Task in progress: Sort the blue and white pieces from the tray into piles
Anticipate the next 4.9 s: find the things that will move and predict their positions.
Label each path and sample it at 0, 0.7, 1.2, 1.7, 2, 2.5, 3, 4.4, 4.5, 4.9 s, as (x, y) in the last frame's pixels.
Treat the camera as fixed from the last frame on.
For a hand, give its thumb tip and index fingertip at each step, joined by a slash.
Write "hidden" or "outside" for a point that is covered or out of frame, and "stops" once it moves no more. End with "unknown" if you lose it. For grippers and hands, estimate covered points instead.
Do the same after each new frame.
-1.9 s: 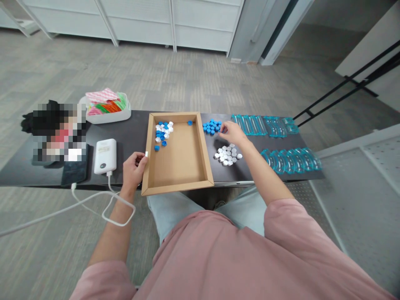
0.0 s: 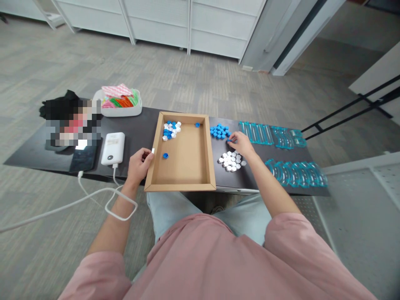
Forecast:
blue piece: (165, 156) (164, 156) (209, 141) (236, 129) (231, 131) (229, 132) (229, 132) hidden hidden hidden
white piece: hidden hidden hidden hidden hidden hidden (172, 153) (172, 153) (172, 153) (185, 166)
right hand: (228, 141)/(232, 140) (165, 160)/(162, 157) (208, 144)/(204, 143) (236, 132)/(236, 129) (234, 134)/(231, 128) (189, 132)/(183, 129) (181, 151)/(179, 150) (187, 156)/(185, 153) (174, 157)/(171, 151) (184, 169)/(176, 169)

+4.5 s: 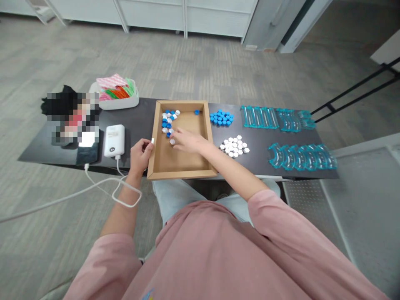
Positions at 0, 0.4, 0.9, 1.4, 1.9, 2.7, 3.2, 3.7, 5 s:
white piece: (173, 142) (185, 154) (251, 140) hidden hidden hidden hidden hidden hidden
white piece: (171, 131) (171, 131) (171, 131) (171, 131) (176, 140) (252, 139) hidden hidden hidden
blue piece: (169, 135) (169, 135) (169, 135) (169, 135) (169, 135) (169, 135) (169, 135) (182, 140) (234, 125)
right hand: (175, 147)/(171, 141) (185, 158)/(177, 158) (247, 141)/(254, 142) (213, 134)/(215, 134) (175, 141)/(171, 139) (249, 138)/(254, 141) (174, 138)/(171, 134) (182, 144)/(177, 143) (233, 125)/(235, 124)

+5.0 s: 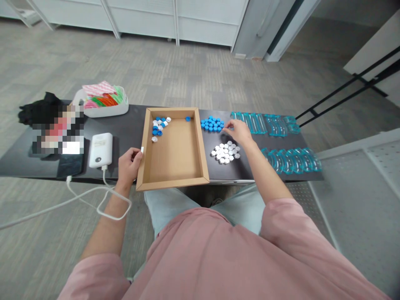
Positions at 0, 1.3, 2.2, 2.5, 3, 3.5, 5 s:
white piece: (154, 139) (156, 148) (244, 162) (235, 164) (227, 161) hidden hidden
white piece: hidden hidden hidden hidden hidden (165, 124) (237, 164)
right hand: (223, 130)/(225, 129) (158, 149)/(155, 148) (242, 162)/(246, 162) (235, 165)/(239, 163) (228, 158)/(232, 162) (169, 128)/(163, 123) (237, 166)/(239, 156)

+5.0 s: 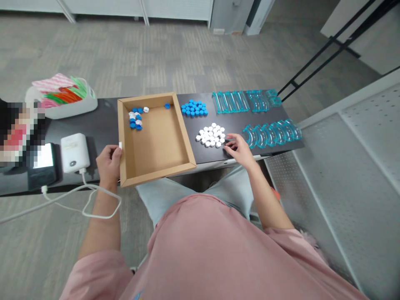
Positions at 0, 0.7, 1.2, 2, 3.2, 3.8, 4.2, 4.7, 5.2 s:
blue piece: (139, 127) (139, 127) (139, 127) (175, 125) (205, 102) hidden hidden hidden hidden
white piece: (139, 122) (139, 122) (139, 122) (139, 122) (139, 122) (140, 135) (142, 118) (223, 139) hidden
right hand: (224, 148)/(225, 137) (220, 145)/(221, 139) (144, 132)/(139, 126) (175, 129)/(172, 125) (204, 102)/(205, 102) (157, 143)/(154, 140) (179, 139)/(171, 137) (223, 142)/(227, 141) (212, 136)/(214, 136)

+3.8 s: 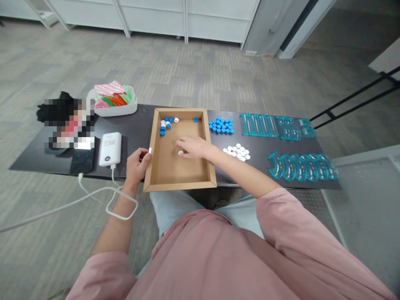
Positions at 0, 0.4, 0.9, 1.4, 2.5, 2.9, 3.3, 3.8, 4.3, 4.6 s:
white piece: (181, 153) (215, 161) (256, 170) hidden hidden hidden hidden hidden hidden hidden
blue piece: (168, 127) (168, 127) (168, 127) (168, 127) (165, 135) (167, 135) (232, 122) (234, 126) hidden hidden
blue piece: (162, 129) (162, 129) (162, 129) (162, 129) (162, 129) (162, 129) (162, 129) (162, 129) (162, 129) (165, 152)
right hand: (180, 153)/(178, 149) (204, 155)/(197, 152) (246, 165)/(250, 165) (237, 157)/(238, 158) (167, 139)/(165, 136) (168, 137)/(166, 137) (230, 125)/(230, 120) (235, 127)/(232, 126) (190, 133)/(187, 132) (168, 153)/(164, 152)

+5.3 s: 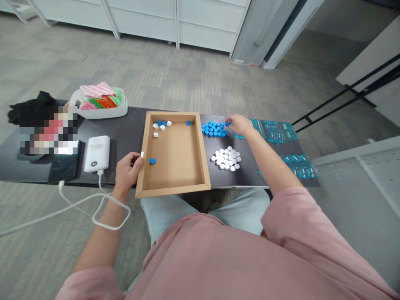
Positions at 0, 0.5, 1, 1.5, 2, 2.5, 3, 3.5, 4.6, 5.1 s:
blue piece: (152, 161) (152, 161) (149, 168) (223, 115) (227, 124) hidden hidden hidden hidden hidden
blue piece: (188, 123) (188, 123) (188, 123) (188, 123) (188, 123) (188, 123) (186, 121) (198, 124) (226, 120) hidden
right hand: (230, 126)/(225, 123) (226, 124)/(220, 119) (154, 169)/(152, 166) (224, 118)/(221, 113) (231, 126)/(225, 123) (199, 118)/(195, 118) (187, 126)/(184, 125) (199, 128)/(193, 125) (227, 121)/(223, 119) (175, 127)/(170, 123)

